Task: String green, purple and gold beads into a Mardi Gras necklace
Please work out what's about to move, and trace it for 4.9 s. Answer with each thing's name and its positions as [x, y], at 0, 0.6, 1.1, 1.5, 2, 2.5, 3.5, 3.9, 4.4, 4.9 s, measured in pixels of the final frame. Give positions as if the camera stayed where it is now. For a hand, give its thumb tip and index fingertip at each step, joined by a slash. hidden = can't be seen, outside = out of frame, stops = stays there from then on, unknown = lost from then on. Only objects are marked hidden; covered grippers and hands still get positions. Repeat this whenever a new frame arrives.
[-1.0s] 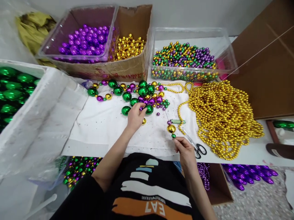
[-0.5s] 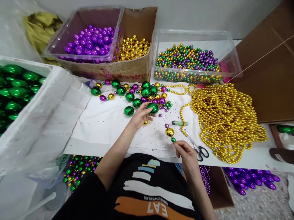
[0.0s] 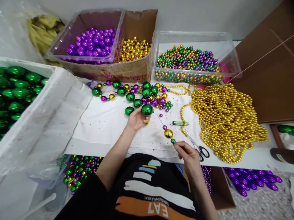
long beading needle: [163, 123] [159, 126] [164, 129] [164, 129] [162, 127] [160, 124] [149, 110] [169, 108] [155, 130] [154, 125]
string with gold, purple and green beads: [169, 134] [165, 134] [168, 135] [168, 135] [166, 134] [165, 132] [167, 129] stops
large green bead: [147, 110] [152, 116] [159, 122] [159, 122] [157, 120] [158, 119] [157, 123] [164, 135] stops
small gold bead: hidden hidden hidden hidden hidden hidden hidden hidden [153, 112] [140, 114]
left hand: [143, 106]/[148, 108] [148, 111]/[155, 112] [155, 119]/[163, 115] [158, 126]/[163, 113] [157, 122]/[158, 114] [154, 111]/[160, 111] [135, 91]/[141, 93] [155, 109]/[160, 109] [155, 111]/[154, 111] [140, 112]/[143, 112]
right hand: [175, 145]/[174, 146] [172, 145]/[172, 145] [173, 143]/[173, 144] [172, 141]/[172, 141] [169, 142]/[171, 142] [168, 138]/[171, 134] [159, 121]/[160, 125] [171, 121]/[172, 124] [159, 140]/[160, 144] [163, 142]/[162, 140]

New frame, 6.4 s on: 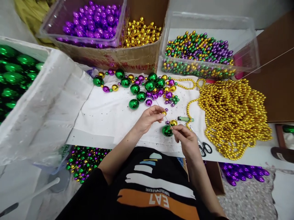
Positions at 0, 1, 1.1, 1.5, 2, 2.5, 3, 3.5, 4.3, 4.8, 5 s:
long beading needle: [165, 116] [180, 120] [180, 117] [180, 116] [180, 114] [184, 113] [171, 116] [163, 123] [164, 120] [167, 120] [168, 115]
small gold bead: [164, 114] [181, 130] [181, 129] [180, 127] [181, 127] [184, 129] [173, 129] [168, 133] [169, 132] [169, 127] [170, 126]
medium purple bead: [149, 102] [149, 102] [149, 102] [149, 102] [149, 102] [150, 101] [152, 102] [150, 101] [157, 106] [163, 112] [168, 116]
left hand: [166, 114]/[165, 111] [164, 112]/[166, 112] [167, 116]/[168, 116] [166, 119]/[169, 118] [161, 115]/[162, 114] [152, 95]/[155, 95] [157, 104]/[156, 97] [148, 97]/[151, 95] [156, 106]/[157, 97] [165, 113]/[165, 107] [158, 106]/[160, 101]
right hand: [173, 130]/[171, 127] [182, 134]/[182, 134] [182, 134]/[181, 134] [180, 131]/[180, 131] [181, 131]/[181, 131] [184, 133]/[185, 133] [174, 133]/[173, 133] [170, 137]/[170, 138] [171, 136]/[170, 135] [169, 132]/[169, 131] [171, 131]/[171, 130]

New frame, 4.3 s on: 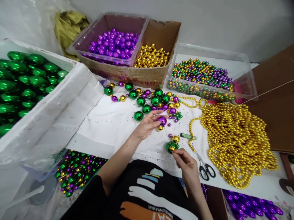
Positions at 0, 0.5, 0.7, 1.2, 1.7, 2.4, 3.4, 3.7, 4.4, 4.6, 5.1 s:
long beading needle: [167, 135] [170, 135] [172, 131] [178, 131] [185, 134] [185, 133] [172, 134] [164, 140] [160, 138] [159, 138] [158, 135]
small gold bead: [172, 149] [172, 143] [174, 143] [179, 144] [185, 146] [185, 146] [174, 149] [170, 154] [168, 156] [167, 156] [163, 151]
medium purple bead: [162, 121] [168, 127] [172, 132] [177, 135] [184, 137] [185, 137] [171, 139] [166, 145] [163, 147] [163, 147] [160, 142]
medium gold bead: [160, 127] [160, 127] [160, 127] [161, 126] [159, 123] hidden [158, 120] stops
small green bead: hidden hidden hidden hidden hidden hidden [161, 129] [156, 124] [151, 121] [152, 122] [156, 128]
left hand: [162, 121]/[163, 112] [170, 129]/[170, 123] [164, 121]/[165, 117] [162, 130]/[161, 122] [160, 125]/[160, 119] [173, 121]/[177, 118] [163, 127]/[164, 127] [156, 123]/[158, 121] [151, 119]/[154, 119] [151, 120]/[154, 121] [158, 126]/[158, 128]
right hand: [173, 153]/[173, 152] [172, 148]/[172, 147] [174, 147]/[174, 147] [179, 149]/[179, 148] [185, 151]/[184, 150] [186, 150]/[184, 150] [175, 153]/[174, 152] [171, 159]/[171, 160] [170, 162]/[169, 162] [169, 162]/[169, 163] [165, 156]/[164, 157]

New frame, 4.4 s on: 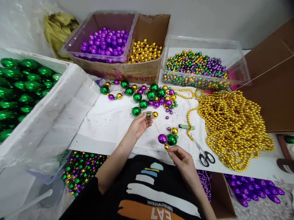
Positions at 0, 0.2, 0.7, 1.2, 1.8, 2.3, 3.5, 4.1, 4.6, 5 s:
long beading needle: [158, 130] [157, 130] [156, 128] [173, 115] [181, 113] [161, 118] [155, 123] [155, 124] [161, 127] [157, 124]
large green bead: [172, 139] [172, 139] [172, 139] [172, 139] [174, 139] [154, 133] [158, 132] stops
small gold bead: [167, 147] [166, 146] [162, 142] [174, 128] [181, 132] [163, 134] [165, 140] [165, 138] [167, 138] [165, 136]
medium purple bead: [162, 139] [161, 139] [158, 134] [173, 118] [181, 120] [162, 127] [161, 132] [161, 132] [164, 133] [162, 132]
medium gold bead: [155, 114] [155, 114] [155, 114] [155, 114] [155, 114] [155, 114] [147, 110] [150, 117] [153, 120] [149, 117]
small green bead: [148, 115] [149, 116] [153, 121] [172, 110] [181, 108] [161, 121] [157, 127] [157, 128] [162, 129] [159, 127]
left hand: [147, 113]/[151, 113] [148, 114]/[151, 114] [154, 118]/[155, 121] [151, 116]/[153, 117] [182, 144]/[180, 135] [148, 130]/[154, 125] [144, 105]/[150, 105] [149, 117]/[152, 114] [153, 123]/[156, 116] [148, 114]/[153, 111]
right hand: [169, 151]/[169, 152] [168, 152]/[168, 153] [164, 147]/[164, 148] [175, 133]/[175, 133] [181, 139]/[180, 138] [164, 137]/[165, 138] [166, 143]/[166, 144] [167, 141]/[166, 141] [168, 139]/[167, 139] [166, 138]/[166, 139]

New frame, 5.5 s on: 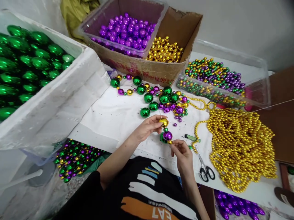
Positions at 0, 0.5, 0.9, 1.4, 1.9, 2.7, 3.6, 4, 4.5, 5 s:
long beading needle: [165, 128] [148, 126] [152, 129] [155, 131] [190, 127] [196, 129] [174, 133] [173, 133] [172, 133] [172, 125]
large green bead: [164, 137] [164, 137] [164, 137] [169, 144] [174, 152] [173, 157] stops
small gold bead: [170, 142] [159, 138] [167, 143] [168, 147] [170, 150] [167, 152] stops
medium purple bead: [168, 136] [156, 134] [161, 141] [165, 152] [176, 146] [173, 149] stops
medium gold bead: [164, 123] [146, 124] [150, 132] [158, 147] hidden hidden hidden hidden hidden hidden
small green bead: [166, 130] [151, 129] [154, 136] [157, 151] hidden hidden hidden hidden hidden hidden
small purple bead: hidden hidden hidden hidden [183, 119] hidden [164, 112] [163, 112] [162, 112] [175, 135]
left hand: [162, 123]/[166, 117] [141, 110]/[149, 112] [135, 113]/[141, 112] [154, 109]/[160, 110] [183, 116]/[184, 118] [181, 121]/[181, 122] [164, 110]/[167, 111] [164, 107]/[166, 112] [163, 106]/[166, 112] [175, 119]/[176, 122]
right hand: [172, 144]/[173, 143] [165, 149]/[163, 145] [179, 146]/[174, 145] [158, 137]/[156, 140] [189, 139]/[186, 141] [193, 143]/[190, 146] [182, 150]/[179, 146] [181, 150]/[177, 146] [180, 151]/[177, 147] [175, 136]/[174, 131]

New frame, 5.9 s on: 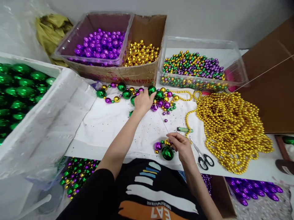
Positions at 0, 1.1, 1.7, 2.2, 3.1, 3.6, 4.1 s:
long beading needle: [163, 122] [159, 123] [159, 123] [159, 124] [164, 125] [165, 129] [164, 128]
large oval green bead: hidden [147, 100] [146, 101] [149, 103] [155, 112] [153, 115] [151, 112]
left hand: [154, 93]/[150, 94] [147, 98]/[144, 100] [146, 98]/[143, 99] [149, 101]/[146, 101] [158, 117]/[153, 106] [159, 123]/[153, 108] [151, 114]/[153, 105]

